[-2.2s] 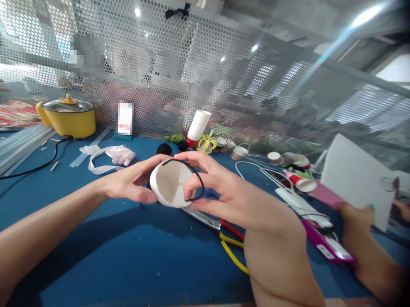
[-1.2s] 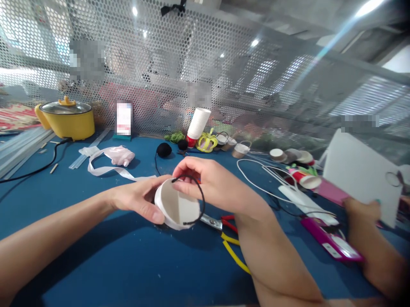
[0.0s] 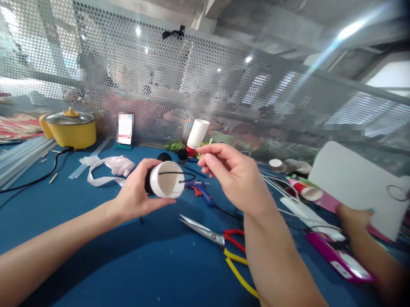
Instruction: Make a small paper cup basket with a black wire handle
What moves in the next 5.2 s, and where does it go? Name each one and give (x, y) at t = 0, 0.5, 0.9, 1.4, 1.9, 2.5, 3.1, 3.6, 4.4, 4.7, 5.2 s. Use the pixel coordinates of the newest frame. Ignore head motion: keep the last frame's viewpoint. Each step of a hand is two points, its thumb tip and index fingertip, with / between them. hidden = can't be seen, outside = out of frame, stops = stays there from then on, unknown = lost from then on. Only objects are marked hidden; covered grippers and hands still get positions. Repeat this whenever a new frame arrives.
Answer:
black and white paper cup basket with black handle: (165, 180) (162, 178) (163, 178) (152, 172) (156, 174) (156, 174) (159, 191) (160, 198) (160, 203) stops
left hand: (172, 200)/(164, 166) (170, 191)/(161, 163) (170, 191)/(161, 164) (159, 173)/(152, 160) (153, 168)/(161, 164) (155, 183)/(161, 164) (168, 205)/(153, 182) (156, 194)/(158, 178) (155, 206)/(152, 195) (156, 207)/(151, 199) (158, 208)/(154, 201)
right hand: (204, 157)/(197, 158) (173, 178)/(174, 178) (174, 176)/(176, 179) (181, 163)/(184, 162) (154, 184)/(155, 167) (150, 188)/(154, 165) (153, 211)/(163, 182) (161, 206)/(158, 187) (160, 214)/(156, 187) stops

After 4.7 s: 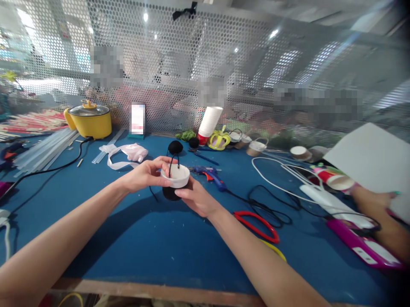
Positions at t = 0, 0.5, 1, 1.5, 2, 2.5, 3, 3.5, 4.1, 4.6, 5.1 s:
black and white paper cup basket with black handle: (174, 182) (175, 182) (178, 180) (179, 187) stops
left hand: (171, 185)/(166, 178) (172, 185)/(168, 179) (173, 187)/(171, 184) (173, 197)/(173, 196) (175, 200)/(175, 198) (176, 200)/(175, 199) (175, 200)/(174, 198) (177, 201)/(173, 196) (177, 202)/(174, 197) (176, 200)/(173, 196) (176, 199)/(173, 194)
right hand: (174, 193)/(170, 169) (175, 192)/(170, 168) (191, 166)/(181, 164) (183, 179)/(181, 177) (184, 179)/(184, 180) (184, 179)/(184, 180) (184, 178)/(184, 180) (183, 180)/(182, 178) (182, 178)/(184, 180) (180, 180)/(182, 177) (180, 181)/(181, 177)

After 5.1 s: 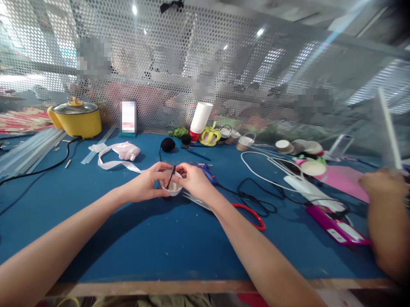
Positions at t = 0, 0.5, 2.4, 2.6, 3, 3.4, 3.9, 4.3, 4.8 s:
black and white paper cup basket with black handle: (172, 184) (169, 179) (196, 141) (180, 143) (154, 150) (151, 150) (163, 152) (205, 138) (203, 140)
small blue-handled pliers: (197, 153) (197, 153) hidden hidden (194, 148) (177, 150) stops
left hand: (169, 195)/(166, 191) (167, 189)/(162, 185) (170, 179)/(170, 172) (174, 166)/(167, 147) (165, 158)/(156, 145) (162, 157)/(154, 147) (172, 164)/(162, 149) (163, 160)/(156, 149) (163, 162)/(158, 153)
right hand: (173, 177)/(173, 173) (173, 171)/(175, 168) (193, 139)/(195, 136) (179, 147)/(180, 136) (190, 145)/(190, 146) (174, 147)/(174, 146) (162, 164)/(161, 145) (198, 141)/(208, 135) (196, 143)/(210, 139)

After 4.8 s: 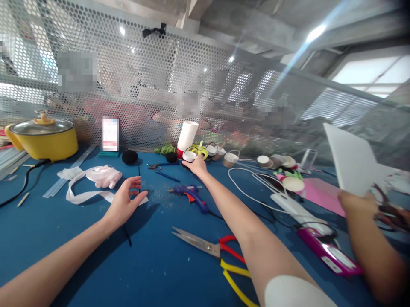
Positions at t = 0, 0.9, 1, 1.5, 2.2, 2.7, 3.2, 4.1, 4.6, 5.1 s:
red and white paper cup: hidden hidden hidden hidden (147, 204) (143, 247) (141, 266) (127, 219) (126, 218) (126, 215)
blue hot glue gun: (191, 194) (191, 194) (191, 194) (191, 194) (191, 194) (191, 194) (186, 189) (174, 214) stops
left hand: (145, 190)/(140, 179) (144, 187)/(142, 179) (144, 188)/(143, 180) (144, 191)/(145, 182) (127, 175)/(137, 163) (149, 227)/(137, 227) (140, 295)/(144, 289) (133, 213)/(131, 211) stops
right hand: (183, 162)/(196, 156) (192, 129)/(193, 127) (192, 129)/(193, 128) (190, 125)/(192, 125) (159, 185)/(165, 196) (191, 178)/(191, 186) (193, 200)/(193, 193) (170, 228)/(179, 236) (170, 227)/(182, 241) (170, 228)/(181, 238)

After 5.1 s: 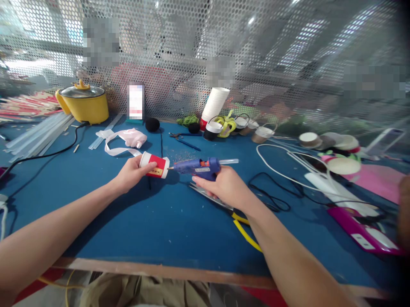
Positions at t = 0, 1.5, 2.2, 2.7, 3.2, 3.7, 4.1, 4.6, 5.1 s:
blue hot glue gun: (200, 167) (204, 162) (204, 161) (206, 161) (209, 158) (206, 159) stops
right hand: (193, 178)/(203, 186) (195, 173)/(200, 184) (195, 171)/(198, 183) (197, 171)/(202, 183) (199, 168)/(206, 182) (197, 167)/(203, 181) (196, 171)/(202, 183) (196, 167)/(200, 180) (195, 170)/(200, 183)

